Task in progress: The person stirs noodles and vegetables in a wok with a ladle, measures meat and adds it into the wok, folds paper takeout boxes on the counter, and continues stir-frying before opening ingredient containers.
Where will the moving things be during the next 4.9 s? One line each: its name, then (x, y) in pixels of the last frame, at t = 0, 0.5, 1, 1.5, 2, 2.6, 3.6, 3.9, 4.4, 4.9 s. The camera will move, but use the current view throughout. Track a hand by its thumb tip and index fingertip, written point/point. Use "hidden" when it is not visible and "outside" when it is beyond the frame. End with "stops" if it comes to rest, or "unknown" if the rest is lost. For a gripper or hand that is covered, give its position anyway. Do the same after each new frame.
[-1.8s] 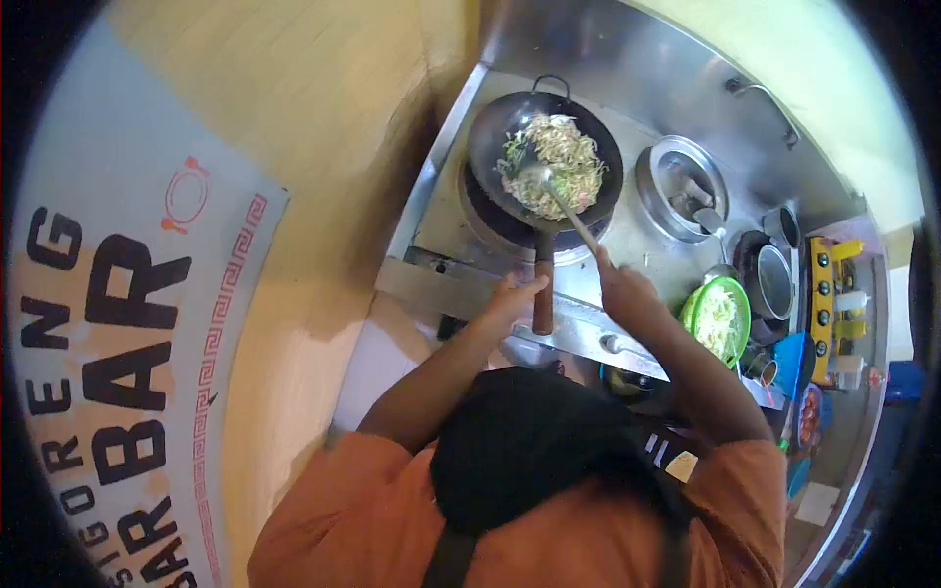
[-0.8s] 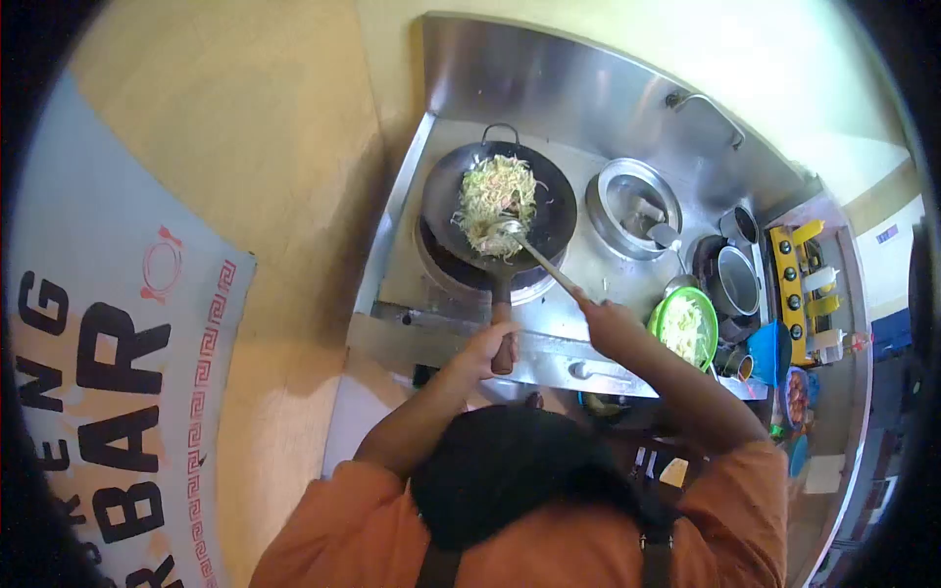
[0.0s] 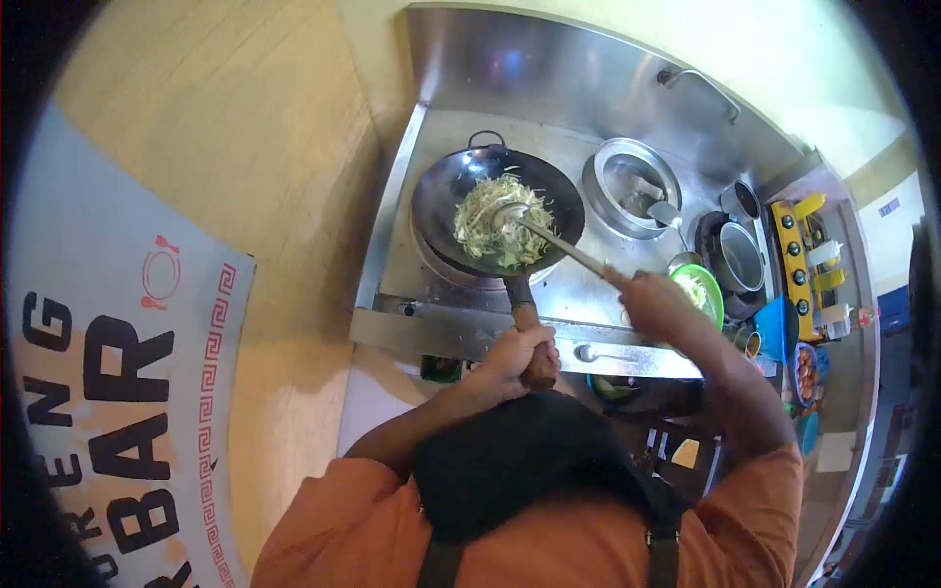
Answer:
long metal ladle with wooden grip: (562, 244) (545, 220) (558, 198) (563, 245) (557, 206) (560, 236) (563, 227) (508, 248) (568, 273) (561, 248)
left hand: (547, 323)/(544, 332) (527, 310)/(524, 311) (541, 310)/(536, 314) (548, 329)/(543, 339) (527, 313)/(523, 312) (531, 316)/(527, 321) (536, 311)/(532, 320) (522, 312)/(519, 320) (531, 315)/(526, 318) (534, 322)/(530, 321)
right hand: (630, 301)/(613, 268) (595, 276)/(584, 245) (600, 256)/(594, 228) (632, 296)/(612, 264) (611, 258)/(596, 232) (614, 284)/(600, 255) (609, 287)/(600, 256) (563, 300)/(549, 264) (634, 330)/(622, 299) (618, 306)/(605, 275)

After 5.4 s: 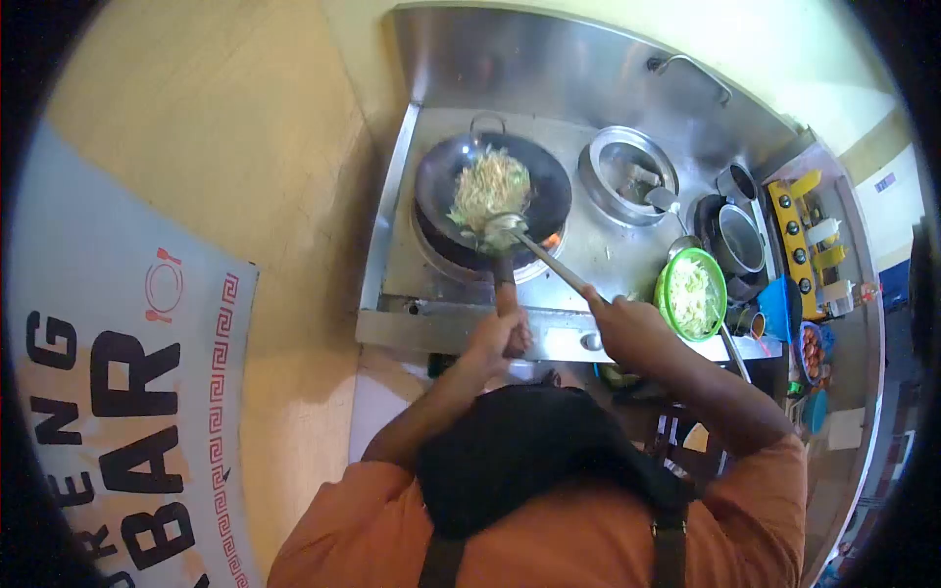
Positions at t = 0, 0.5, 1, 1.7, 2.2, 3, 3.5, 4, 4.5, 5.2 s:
black wok with wooden handle: (493, 193) (489, 190) (488, 194) (496, 196) (489, 184) (488, 185) (503, 209) (495, 214) (493, 200) (487, 180)
long metal ladle with wooden grip: (550, 262) (566, 236) (559, 198) (571, 239) (528, 251) (530, 177) (568, 234) (588, 267) (581, 234) (528, 188)
left hand: (531, 310)/(527, 318) (535, 305)/(532, 307) (540, 301)/(538, 307) (536, 307)/(533, 316) (523, 305)/(520, 313) (523, 300)/(523, 305) (537, 321)/(533, 329) (508, 354)/(507, 375) (520, 322)/(519, 327) (511, 309)/(512, 299)
right hand: (606, 320)/(591, 277) (623, 284)/(607, 255) (605, 252)/(596, 226) (641, 291)/(629, 262) (582, 303)/(570, 272) (570, 240)/(568, 218) (639, 281)/(619, 252) (670, 312)/(648, 285) (655, 289)/(635, 256) (558, 232)/(552, 204)

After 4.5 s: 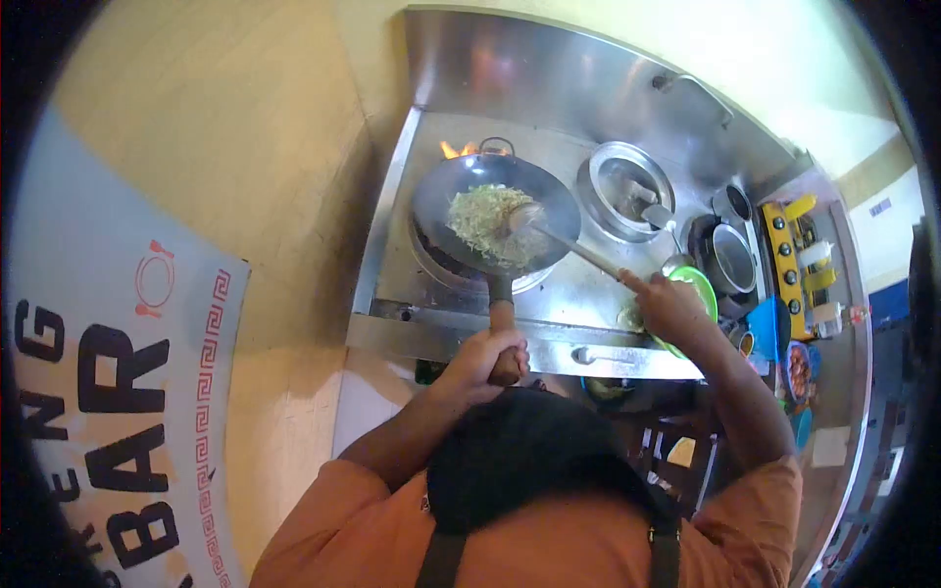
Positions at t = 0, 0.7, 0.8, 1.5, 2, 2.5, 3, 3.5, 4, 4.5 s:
black wok with wooden handle: (496, 213) (488, 192) (488, 193) (489, 204) (483, 194) (486, 205) (486, 204) (485, 230) (487, 204) (492, 192)
long metal ladle with wooden grip: (579, 251) (527, 197) (520, 225) (554, 246) (524, 256) (547, 228) (544, 263) (563, 268) (602, 234) (540, 191)
left hand: (517, 337)/(515, 341) (505, 322)/(507, 312) (504, 322)/(506, 312) (531, 325)/(526, 334) (513, 325)/(509, 321) (532, 326)/(529, 331) (518, 325)/(514, 337) (521, 383)/(524, 386) (504, 324)/(504, 320) (500, 324)/(499, 320)
right hand: (650, 308)/(632, 275) (556, 247)/(550, 219) (573, 272)/(563, 244) (631, 285)/(622, 274) (612, 313)/(596, 281) (617, 282)/(605, 252) (613, 325)/(596, 290) (653, 309)/(631, 284) (676, 273)/(654, 244) (575, 240)/(567, 211)

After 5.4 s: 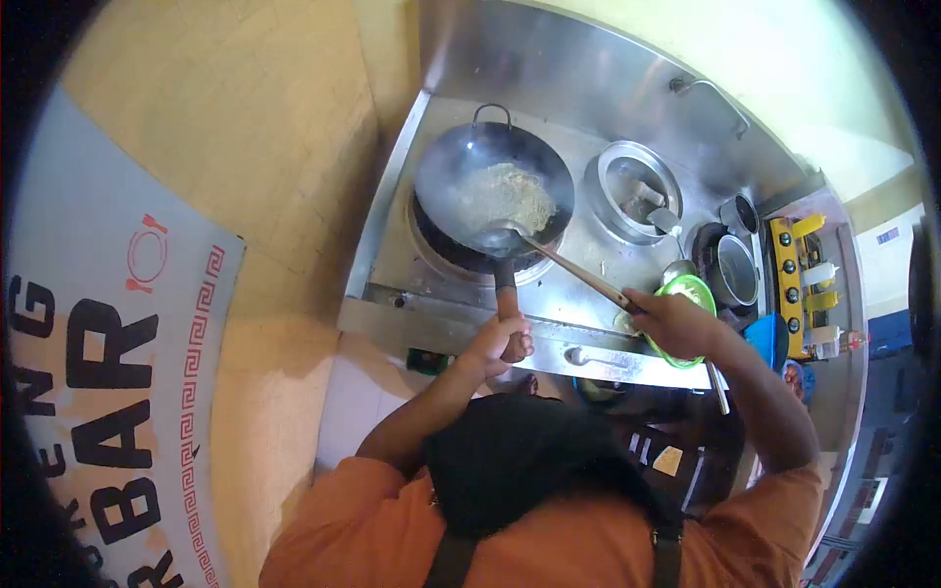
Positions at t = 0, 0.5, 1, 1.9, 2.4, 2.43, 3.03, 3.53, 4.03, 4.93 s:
black wok with wooden handle: (494, 190) (489, 181) (489, 181) (502, 199) (504, 186) (502, 186) (521, 185) stops
long metal ladle with wooden grip: (565, 265) (524, 225) (520, 166) (558, 223) (609, 226) (626, 236) (848, 443) hidden hidden hidden
small clear jar of white seasoning: hidden hidden hidden hidden hidden hidden hidden (787, 483) (782, 480) (765, 473)
left hand: (527, 321)/(522, 321) (494, 345)/(510, 339) (465, 362)/(475, 367) (531, 322)/(527, 332) (527, 311)/(522, 321) (521, 311)/(516, 322) (834, 501)/(842, 483) (848, 466)/(850, 444) (789, 435)/(783, 445) (770, 460)/(762, 474)
right hand: (640, 315)/(627, 288) (595, 311)/(586, 272) (584, 257)/(582, 224) (605, 296)/(596, 268) (582, 304)/(582, 276) (585, 317)/(584, 286) (719, 414)/(731, 397) (787, 481)/(792, 491) (788, 475)/(793, 484) (773, 483)/(785, 474)

